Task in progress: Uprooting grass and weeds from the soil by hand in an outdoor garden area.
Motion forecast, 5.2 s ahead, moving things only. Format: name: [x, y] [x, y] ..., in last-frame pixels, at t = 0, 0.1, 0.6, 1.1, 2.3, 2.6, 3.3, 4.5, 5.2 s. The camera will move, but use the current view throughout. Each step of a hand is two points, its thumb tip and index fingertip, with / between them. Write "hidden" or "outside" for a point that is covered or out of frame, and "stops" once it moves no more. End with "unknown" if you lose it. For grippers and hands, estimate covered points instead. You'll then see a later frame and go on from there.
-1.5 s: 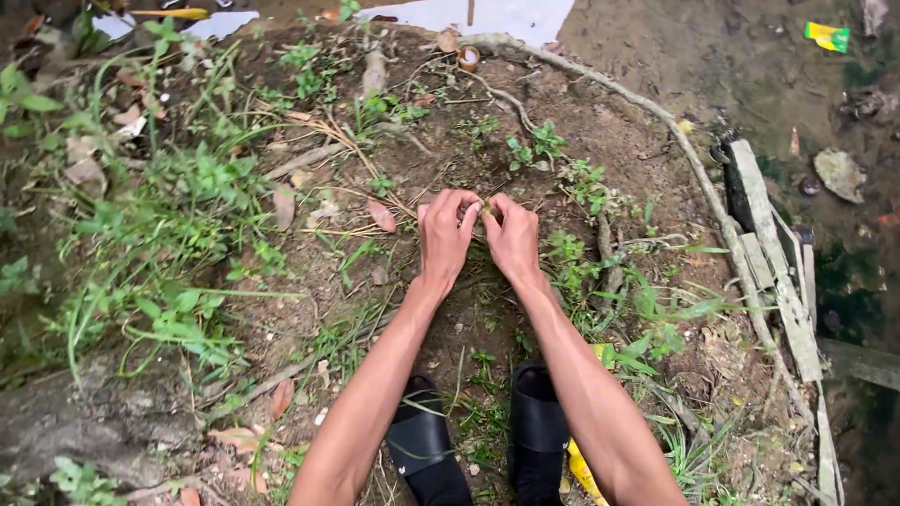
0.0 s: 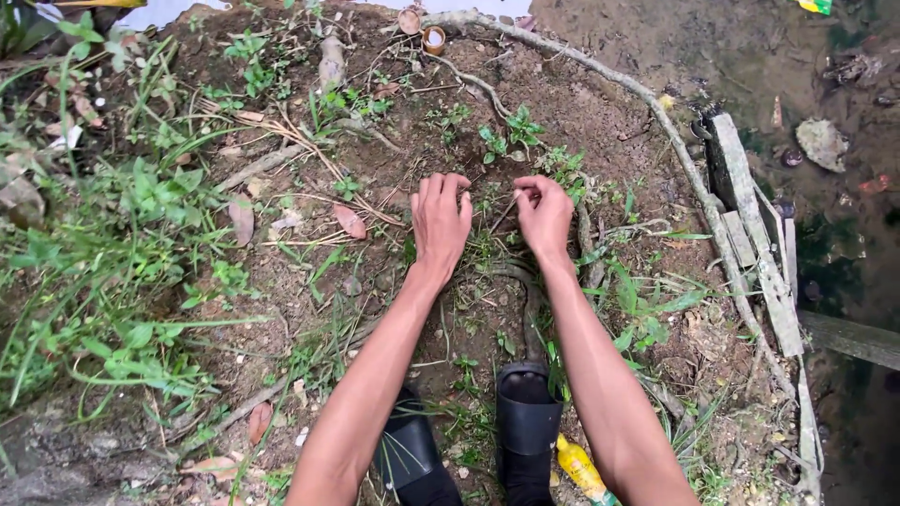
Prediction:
small rosette weed: [346, 187] [346, 187] [346, 187] [346, 187] [346, 187] [346, 187] [346, 187] [401, 204] hidden
left hand: [465, 196]/[463, 184] [479, 189]/[474, 172] [476, 165]/[473, 156] [478, 168]/[475, 162] [442, 295]/[437, 281] [414, 283]/[407, 264] [359, 237]/[341, 216] [382, 218]/[377, 214] [389, 238]/[385, 233]
right hand: [518, 191]/[518, 182] [506, 191]/[509, 175] [489, 173]/[485, 162] [483, 174]/[488, 170] [452, 293]/[457, 287] [452, 281]/[448, 272] [397, 222]/[378, 201] [396, 211]/[392, 200] [398, 239]/[407, 230]

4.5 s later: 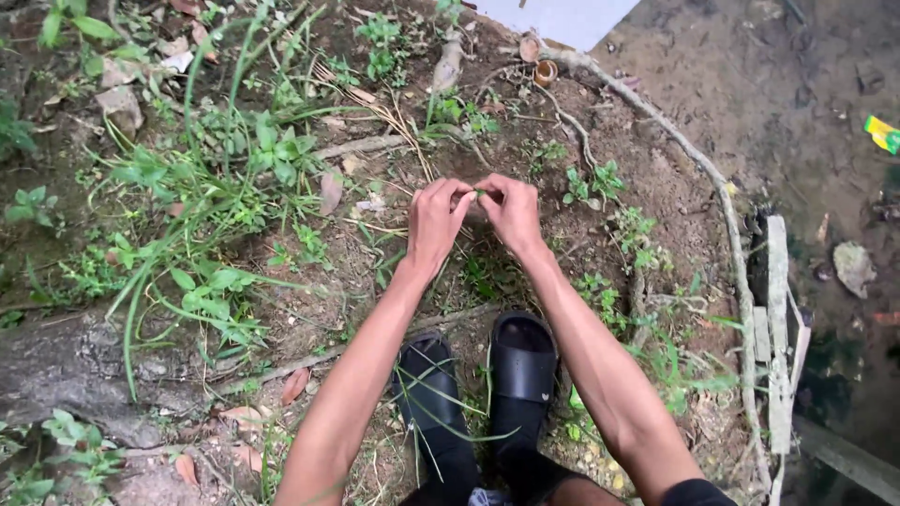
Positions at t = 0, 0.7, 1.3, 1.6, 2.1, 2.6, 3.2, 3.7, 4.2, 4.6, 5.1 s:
thin grass tuft: [429, 135] [429, 135] [429, 135] [440, 142] [440, 144] [462, 193] hidden hidden hidden hidden hidden
small-leaved weed clump: [449, 110] [449, 110] [449, 110] [449, 110] [449, 110] [449, 110] [449, 110] [449, 110] [452, 111] [457, 113] [480, 139]
left hand: [471, 197]/[466, 192] [460, 219]/[457, 213] [410, 115]/[406, 98] [420, 106]/[414, 100] [424, 119]/[421, 118] [462, 185]/[452, 187] [460, 216]/[454, 211] [453, 142]/[446, 131] [449, 112]/[447, 103] [453, 115]/[449, 113] [474, 152]/[468, 151]
right hand: [480, 194]/[479, 183] [471, 221]/[480, 215] [442, 116]/[439, 98] [427, 117]/[428, 103] [431, 124]/[436, 125] [466, 189]/[467, 181] [469, 221]/[473, 217] [485, 136]/[486, 125] [462, 113]/[462, 104] [468, 120]/[470, 119] [481, 160]/[483, 153]

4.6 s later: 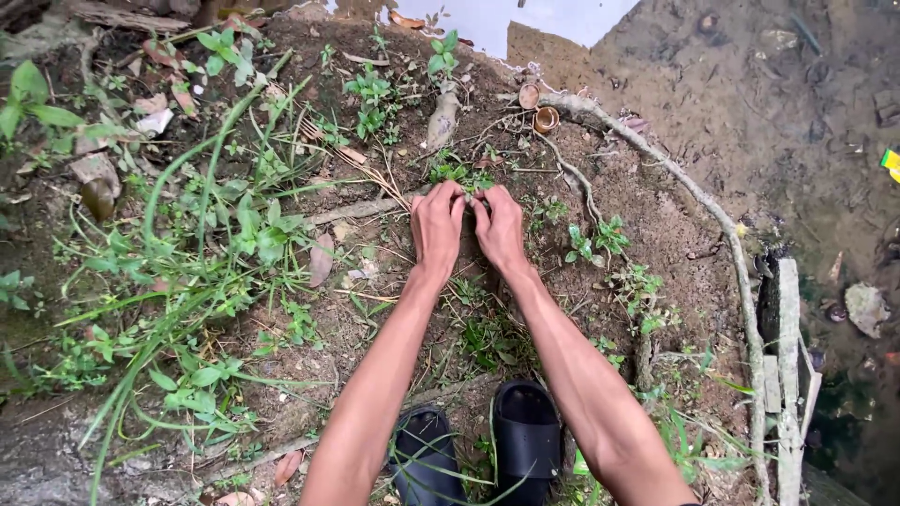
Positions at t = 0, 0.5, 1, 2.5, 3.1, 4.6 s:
small-leaved weed clump: [461, 176] [493, 222] hidden hidden hidden hidden
small leafy weed: hidden hidden hidden [448, 175] [454, 193] hidden
left hand: [461, 198]/[457, 197] [486, 247]/[479, 246] [475, 311]/[469, 313] [431, 193]/[426, 187] [441, 218]/[435, 218] [441, 237]/[431, 236]
right hand: [476, 200]/[478, 199] [492, 250]/[493, 241] [485, 319]/[487, 314] [436, 202]/[436, 187] [446, 224]/[451, 221] [485, 234]/[484, 228]

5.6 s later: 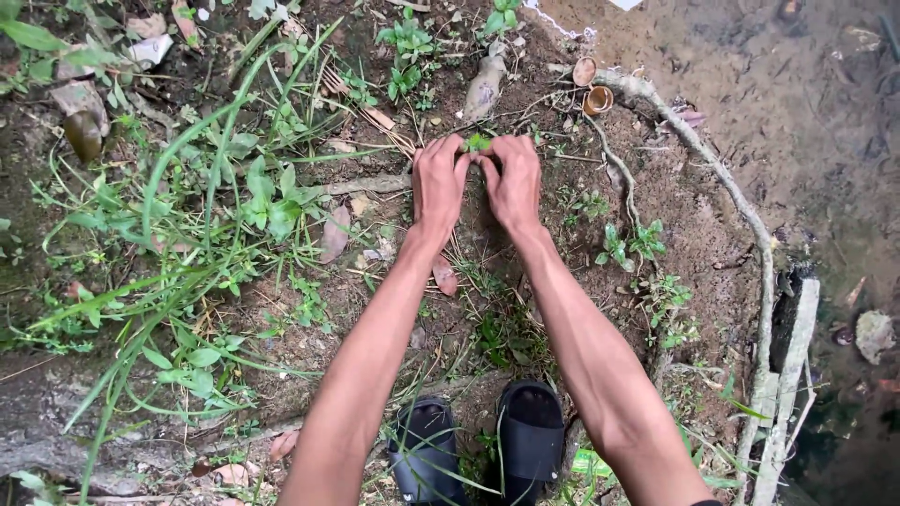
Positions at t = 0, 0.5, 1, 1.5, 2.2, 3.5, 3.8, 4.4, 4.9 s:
bright green seedling: [477, 143] [481, 162] [513, 187] hidden hidden hidden hidden hidden hidden
left hand: [469, 152]/[466, 150] [471, 174]/[471, 164] [502, 208]/[499, 199] [486, 279]/[479, 273] [516, 262]/[515, 255] [566, 221]/[567, 211] [579, 234]/[575, 225] [478, 301]/[469, 301] [483, 284]/[479, 280]
right hand: [480, 158]/[484, 153] [490, 173]/[493, 169] [510, 211]/[511, 204] [492, 287]/[497, 281] [547, 273]/[553, 267] [567, 224]/[571, 225] [575, 232]/[581, 231] [482, 302]/[489, 289] [503, 290]/[508, 280]

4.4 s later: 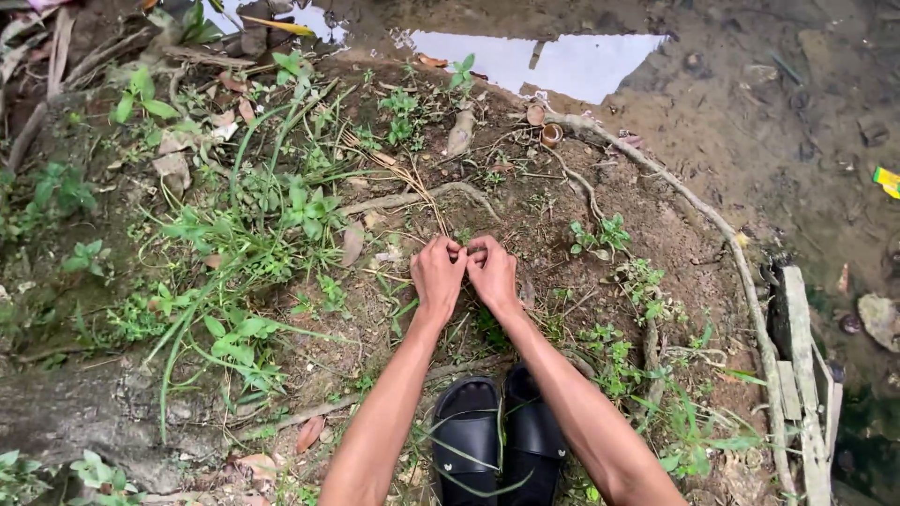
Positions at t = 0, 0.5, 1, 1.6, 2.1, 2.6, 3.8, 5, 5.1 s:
broad-leaved seedling: [581, 239] [581, 239] [581, 239] [570, 183] [580, 189] [497, 224] hidden hidden hidden
dark green leafy seedling: [612, 233] [612, 233] [612, 233] [612, 233] [612, 233] [612, 233] [612, 233] [592, 184] [592, 178]
left hand: [463, 250]/[455, 251] [463, 232]/[459, 229] [534, 209]/[533, 198] [560, 194]/[561, 185] [570, 200]/[568, 192] [492, 236]/[483, 237] [576, 217]/[573, 198] [587, 184]/[591, 177] [586, 182]/[591, 174]
right hand: [469, 255]/[473, 245] [485, 241]/[487, 232] [572, 209]/[577, 202] [572, 203]/[575, 193] [580, 208]/[581, 203] [495, 245]/[499, 240] [612, 223]/[618, 211] [591, 196]/[592, 192] [592, 189]/[594, 185]

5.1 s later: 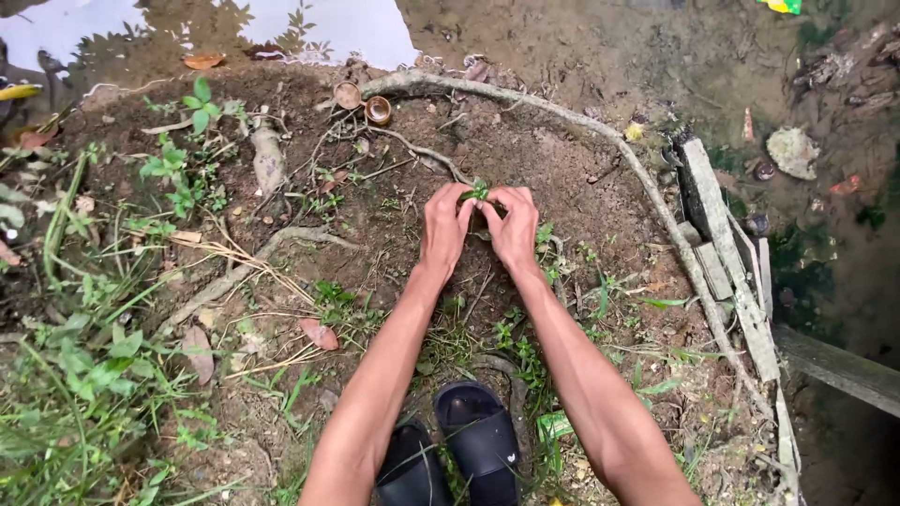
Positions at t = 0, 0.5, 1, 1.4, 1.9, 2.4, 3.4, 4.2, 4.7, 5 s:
dark green leafy seedling: [478, 191] [404, 235] [364, 294] [373, 287] hidden hidden hidden hidden hidden hidden
light green leafy weed: [195, 429] [195, 429] [195, 429] [195, 429] [195, 429] [192, 429] [209, 401] [353, 304] hidden hidden
left hand: [471, 202]/[474, 191] [394, 272]/[385, 267] [331, 352]/[321, 348] [333, 357]/[314, 341] [239, 424]/[237, 444] [222, 438]/[194, 429] [214, 414]/[200, 408] [350, 311]/[348, 305] [278, 366]/[263, 367] [213, 430]/[168, 439]
right hand: [482, 203]/[484, 198] [405, 276]/[408, 265] [344, 351]/[345, 342] [357, 336]/[355, 324] [246, 422]/[237, 415] [219, 437]/[194, 434] [231, 400]/[234, 400] [360, 320]/[358, 304] [296, 342]/[289, 337] [225, 424]/[195, 415]

